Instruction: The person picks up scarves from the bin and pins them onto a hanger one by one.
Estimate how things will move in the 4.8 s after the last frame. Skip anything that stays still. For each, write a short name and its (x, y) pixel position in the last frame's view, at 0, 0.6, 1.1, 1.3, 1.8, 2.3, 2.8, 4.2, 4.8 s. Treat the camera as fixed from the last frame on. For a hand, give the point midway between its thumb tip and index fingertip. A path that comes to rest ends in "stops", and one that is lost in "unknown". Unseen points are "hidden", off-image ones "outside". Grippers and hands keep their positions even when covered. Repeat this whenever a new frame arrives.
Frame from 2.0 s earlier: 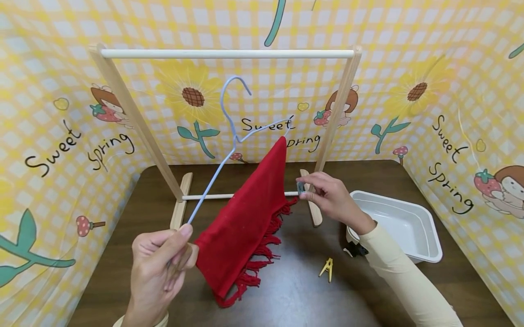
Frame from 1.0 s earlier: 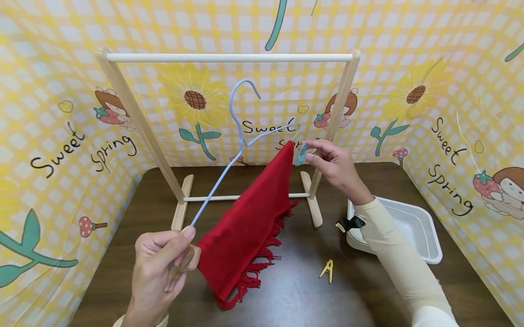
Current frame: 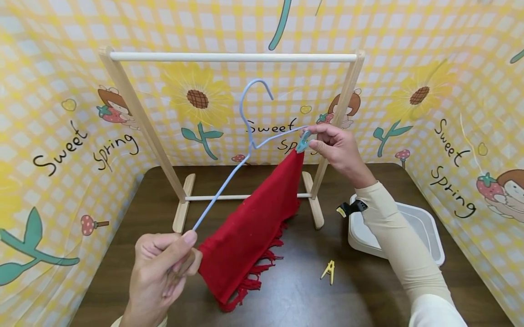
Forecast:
light blue wire hanger: (253, 151) (255, 153) (262, 157) (264, 158) (257, 152) (254, 151) (246, 144) hidden (240, 141)
red fringed scarf: (252, 231) (252, 232) (255, 234) (256, 235) (255, 234) (253, 230) (251, 223) hidden (247, 220)
teal clothespin: (303, 142) (303, 146) (305, 151) (304, 153) (301, 147) (297, 144) (293, 138) hidden (283, 136)
right hand: (297, 139) (297, 144) (296, 148) (293, 148) (297, 147) (306, 164) (305, 197) (310, 252) (315, 269)

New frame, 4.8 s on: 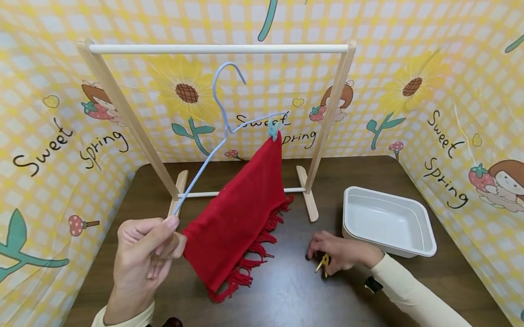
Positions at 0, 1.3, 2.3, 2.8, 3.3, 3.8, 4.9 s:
yellow clothespin: (323, 263) (323, 267) (316, 260) (312, 249) (314, 236) (310, 220) (296, 208)
right hand: (310, 263) (309, 269) (300, 262) (301, 250) (300, 236) (295, 221) (282, 207)

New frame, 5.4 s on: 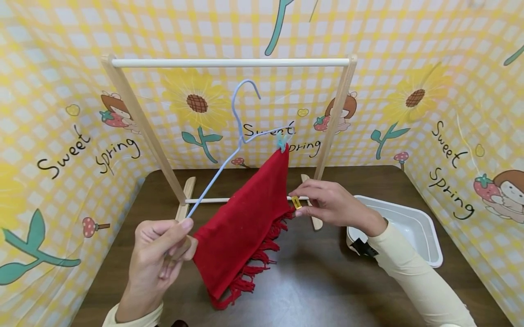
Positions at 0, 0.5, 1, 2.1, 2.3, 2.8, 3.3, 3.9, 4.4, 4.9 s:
light blue wire hanger: (242, 145) (246, 146) (252, 146) (257, 146) (259, 147) (261, 148) (265, 148) (268, 150) stops
red fringed scarf: (244, 225) (245, 226) (245, 228) (246, 230) (247, 230) (248, 231) (250, 235) (251, 239) stops
teal clothespin: (282, 144) (285, 144) (288, 145) (293, 146) (295, 147) (297, 148) (301, 148) (302, 149) stops
yellow clothespin: (296, 203) (287, 199) (277, 196) (265, 198) (260, 199) (251, 205) (243, 211) (234, 219) (232, 222) (229, 225)
left hand: (170, 239) (174, 239) (176, 239) (182, 238) (184, 237) (185, 238) (189, 238) stops
right hand: (283, 207) (276, 204) (265, 201) (255, 202) (251, 203) (241, 209) (234, 214) (225, 222) stops

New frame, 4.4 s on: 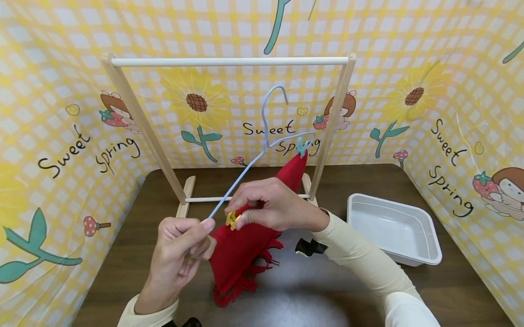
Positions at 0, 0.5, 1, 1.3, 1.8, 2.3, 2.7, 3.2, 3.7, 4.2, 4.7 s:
light blue wire hanger: (267, 149) (270, 148) (268, 149) (257, 142) (249, 127) (241, 100) (239, 90) (241, 96) (239, 107) (236, 110) (233, 110)
red fringed scarf: (251, 238) (251, 238) (251, 238) (249, 230) (247, 213) (245, 191) (243, 184) (244, 186) (244, 194) stops
teal clothespin: (301, 148) (305, 148) (304, 148) (294, 142) (284, 131) (275, 110) (271, 103) (267, 108) (263, 118) (258, 119) (252, 116)
yellow clothespin: (232, 220) (229, 223) (228, 219) (223, 215) (220, 198) (217, 174) (218, 161) (223, 163) (225, 171) (222, 176) (220, 176)
left hand: (191, 236) (192, 238) (193, 237) (188, 232) (186, 214) (187, 185) (190, 167) (200, 166) (205, 174) (206, 180) (208, 181)
right hand: (224, 220) (223, 221) (221, 216) (229, 201) (253, 191) (265, 189) (271, 187) (275, 186) (278, 188) (284, 192) (282, 195)

